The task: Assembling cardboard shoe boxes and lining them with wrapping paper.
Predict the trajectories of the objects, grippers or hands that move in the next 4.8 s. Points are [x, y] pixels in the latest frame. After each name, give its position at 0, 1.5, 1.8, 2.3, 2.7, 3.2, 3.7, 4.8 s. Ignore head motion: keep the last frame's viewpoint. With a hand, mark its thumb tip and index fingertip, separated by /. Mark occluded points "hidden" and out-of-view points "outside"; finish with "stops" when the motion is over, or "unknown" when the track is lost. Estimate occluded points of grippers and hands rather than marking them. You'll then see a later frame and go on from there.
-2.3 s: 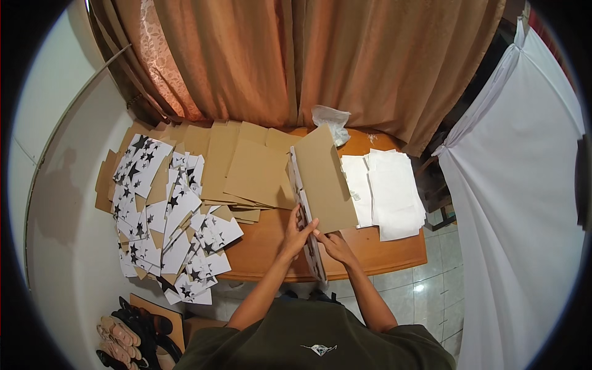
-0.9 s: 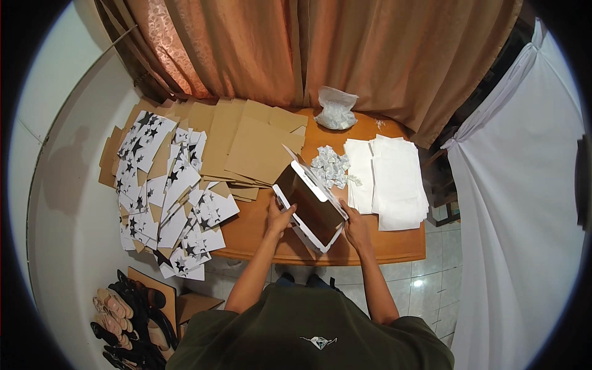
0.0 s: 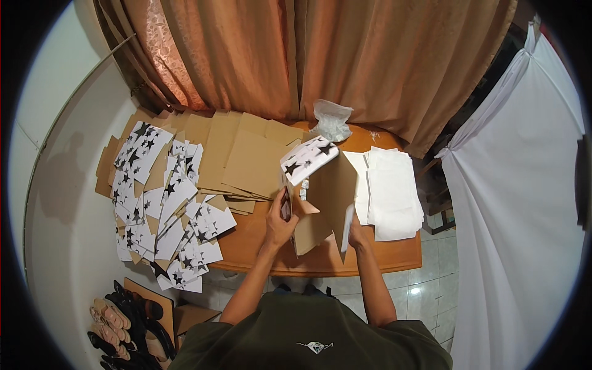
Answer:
white star-patterned cardboard shoe box: [319, 196] [311, 204] [316, 205] [316, 206] [314, 208] [318, 209] [309, 200] [315, 211]
left hand: [293, 216]/[282, 187] [315, 231]/[307, 196] [315, 219]/[306, 196] [311, 216]/[314, 199] [314, 209]/[312, 199] [320, 215]/[318, 203] [277, 215]/[278, 201] [308, 227]/[295, 204]
right hand: [352, 204]/[350, 189] [323, 219]/[318, 191] [322, 224]/[323, 199] [314, 225]/[318, 199] [311, 226]/[317, 200] [320, 226]/[324, 199] [335, 213]/[336, 197] [327, 231]/[332, 218]

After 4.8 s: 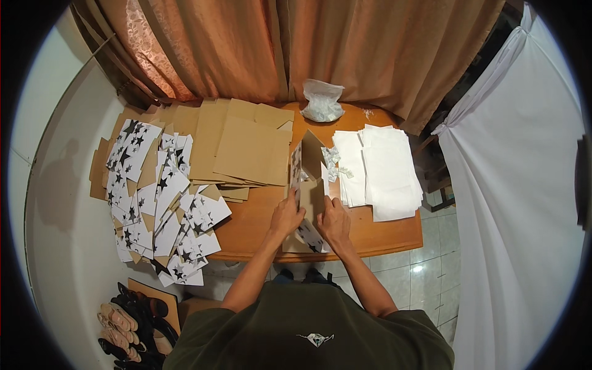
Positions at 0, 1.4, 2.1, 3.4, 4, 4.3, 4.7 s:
white star-patterned cardboard shoe box: [310, 196] [304, 200] [307, 208] [306, 213] stops
left hand: [303, 212]/[289, 189] [295, 224]/[277, 193] [282, 219]/[279, 191] [293, 228]/[298, 209] [290, 228]/[294, 204] [291, 228]/[286, 203] [292, 228]/[298, 192]
right hand: [323, 215]/[327, 202] [305, 219]/[320, 194] [307, 211]/[330, 192] [308, 220]/[322, 200] [313, 194]/[323, 174] [308, 200]/[308, 184] [304, 214]/[315, 189]

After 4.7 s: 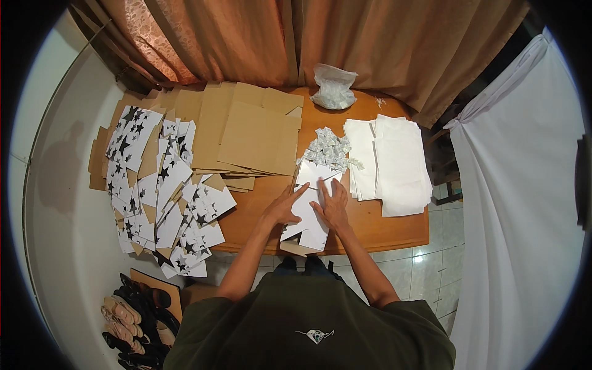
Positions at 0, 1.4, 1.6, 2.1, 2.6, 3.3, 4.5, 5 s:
white star-patterned cardboard shoe box: [312, 205] [297, 180] [298, 180] [299, 182] [301, 189] [309, 194] [304, 200] [303, 203]
left hand: [299, 220]/[306, 183] [272, 185]/[262, 169] [263, 183]/[264, 175] [286, 191]/[263, 176] [307, 206]/[274, 189] [308, 218]/[288, 200] [300, 214]/[285, 192] [301, 198]/[293, 185]
right hand: [313, 205]/[324, 180] [330, 196]/[321, 200] [334, 195]/[326, 200] [336, 193]/[324, 191] [345, 196]/[333, 193] [344, 206]/[353, 193] [319, 220]/[331, 197] [323, 222]/[332, 199]

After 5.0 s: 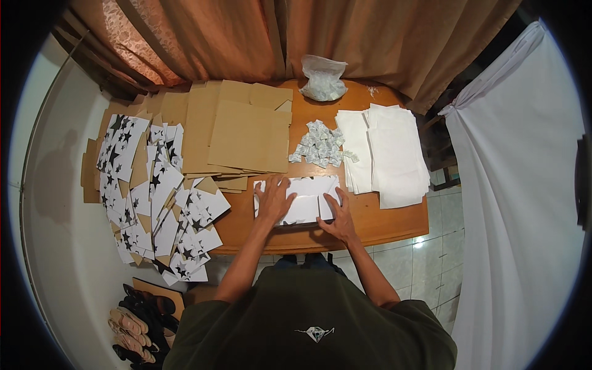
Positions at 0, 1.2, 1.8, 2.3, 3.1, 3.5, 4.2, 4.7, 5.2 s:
white star-patterned cardboard shoe box: [297, 201] [295, 210] [306, 199] [308, 196] [301, 199] [305, 202] [293, 205] [300, 202] [313, 199]
left hand: [295, 195]/[286, 182] [301, 205]/[314, 185] [307, 187]/[305, 166] [305, 187]/[297, 166] [296, 187]/[292, 168] [306, 194]/[297, 174] [296, 195]/[292, 174] [292, 202]/[302, 170] [308, 190]/[317, 171]
right hand: [319, 218]/[327, 194] [324, 226]/[330, 200] [333, 201]/[358, 189] [306, 203]/[337, 178] [305, 200]/[332, 181] [304, 206]/[334, 186] [285, 237]/[290, 219] [308, 207]/[320, 186] [317, 203]/[338, 190]

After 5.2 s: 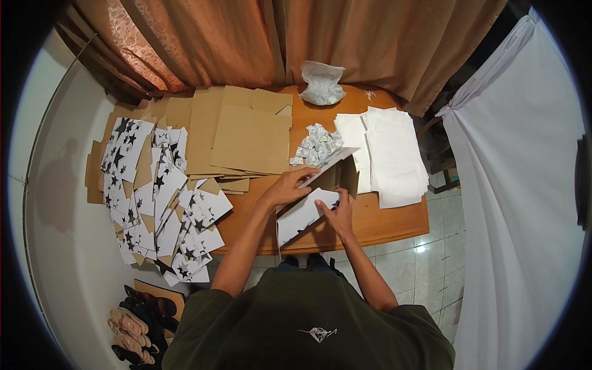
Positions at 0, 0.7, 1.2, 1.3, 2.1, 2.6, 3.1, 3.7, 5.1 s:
left hand: [309, 189]/[317, 171] [288, 224]/[274, 188] [289, 205]/[260, 187] [290, 206]/[264, 190] [292, 233]/[268, 195] [297, 228]/[274, 195] [289, 224]/[277, 202] [287, 217]/[268, 198] [287, 211]/[277, 201]
right hand: [317, 203]/[338, 190] [325, 203]/[340, 205] [330, 213]/[342, 199] [327, 218]/[338, 201] [299, 228]/[298, 208] [298, 231]/[299, 199] [296, 234]/[302, 207] [299, 233]/[303, 209] [332, 223]/[336, 205]

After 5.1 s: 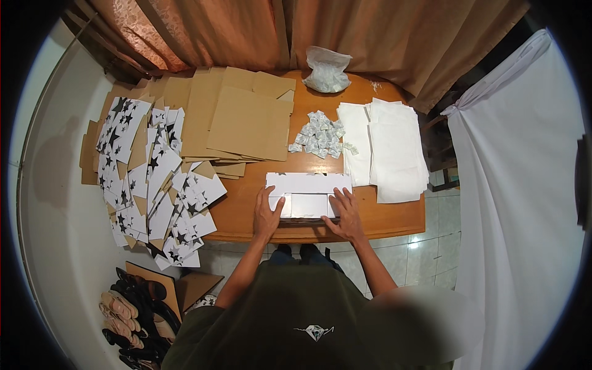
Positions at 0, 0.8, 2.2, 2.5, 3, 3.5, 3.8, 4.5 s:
left hand: [282, 199]/[273, 188] [296, 214]/[276, 188] unknown

